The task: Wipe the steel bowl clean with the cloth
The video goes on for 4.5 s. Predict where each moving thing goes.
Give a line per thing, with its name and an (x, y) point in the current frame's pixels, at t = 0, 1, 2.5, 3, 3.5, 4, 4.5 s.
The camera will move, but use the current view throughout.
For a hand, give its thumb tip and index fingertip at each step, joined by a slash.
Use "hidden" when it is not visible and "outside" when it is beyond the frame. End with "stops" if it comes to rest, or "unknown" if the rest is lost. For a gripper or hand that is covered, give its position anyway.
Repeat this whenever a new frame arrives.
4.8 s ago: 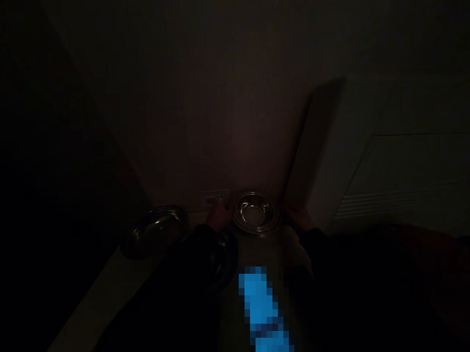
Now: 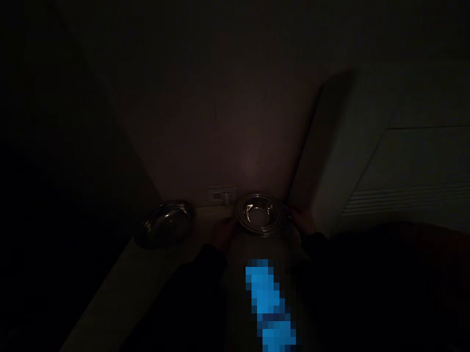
blue cleaning cloth: hidden (190, 340) (194, 336) (185, 329) hidden hidden hidden
left hand: (242, 216)/(241, 216) (175, 323)/(178, 295) (173, 282)/(178, 272) (128, 245)/(135, 238) unknown

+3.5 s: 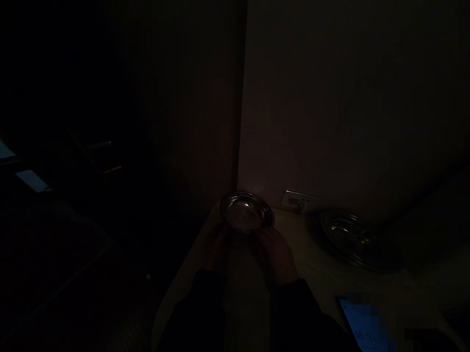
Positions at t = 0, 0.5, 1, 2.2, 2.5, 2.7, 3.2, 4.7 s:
right hand: (256, 240)/(249, 231) (260, 239)/(252, 230) (257, 240)/(251, 232) (257, 236)/(251, 231) (257, 236)/(251, 231) (256, 236)/(250, 231) (256, 237)/(249, 232) (268, 229)/(266, 219)

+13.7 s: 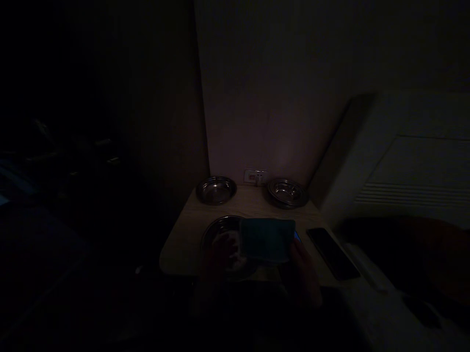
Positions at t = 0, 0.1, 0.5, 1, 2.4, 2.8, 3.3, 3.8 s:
blue cleaning cloth: (267, 241) (260, 244) (255, 253) (247, 259) (243, 260) (242, 258) (242, 259) (249, 261)
left hand: (228, 244)/(228, 235) (237, 249)/(234, 238) (236, 245)/(234, 235) (239, 247)/(238, 236) (227, 250)/(226, 243) (223, 247)/(220, 241) (225, 248)/(224, 241) (234, 246)/(235, 241)
right hand: (286, 245)/(280, 234) (283, 247)/(277, 237) (276, 248)/(269, 238) (258, 254)/(253, 245) (273, 246)/(269, 243) (264, 259)/(262, 254) (270, 256)/(263, 241) (259, 251)/(257, 243)

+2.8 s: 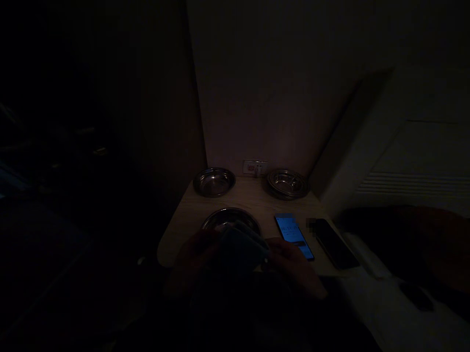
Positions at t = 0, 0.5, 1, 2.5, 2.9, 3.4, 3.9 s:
steel bowl: (231, 233) (231, 233) (231, 233) (228, 227) (231, 225) stops
blue cleaning cloth: (241, 250) (241, 251) (248, 253) (251, 242) (243, 250) (229, 254) (224, 249)
left hand: (221, 240)/(218, 234) (223, 241)/(223, 234) (233, 239)/(234, 234) (203, 227)/(205, 218) (205, 235)/(206, 223) (209, 232)/(202, 224) (211, 227)/(209, 223)
right hand: (264, 252)/(261, 246) (270, 248)/(262, 233) (259, 244)/(256, 235) (252, 255)/(243, 238) (244, 269)/(233, 249) (231, 271)/(223, 251) (223, 273)/(216, 248)

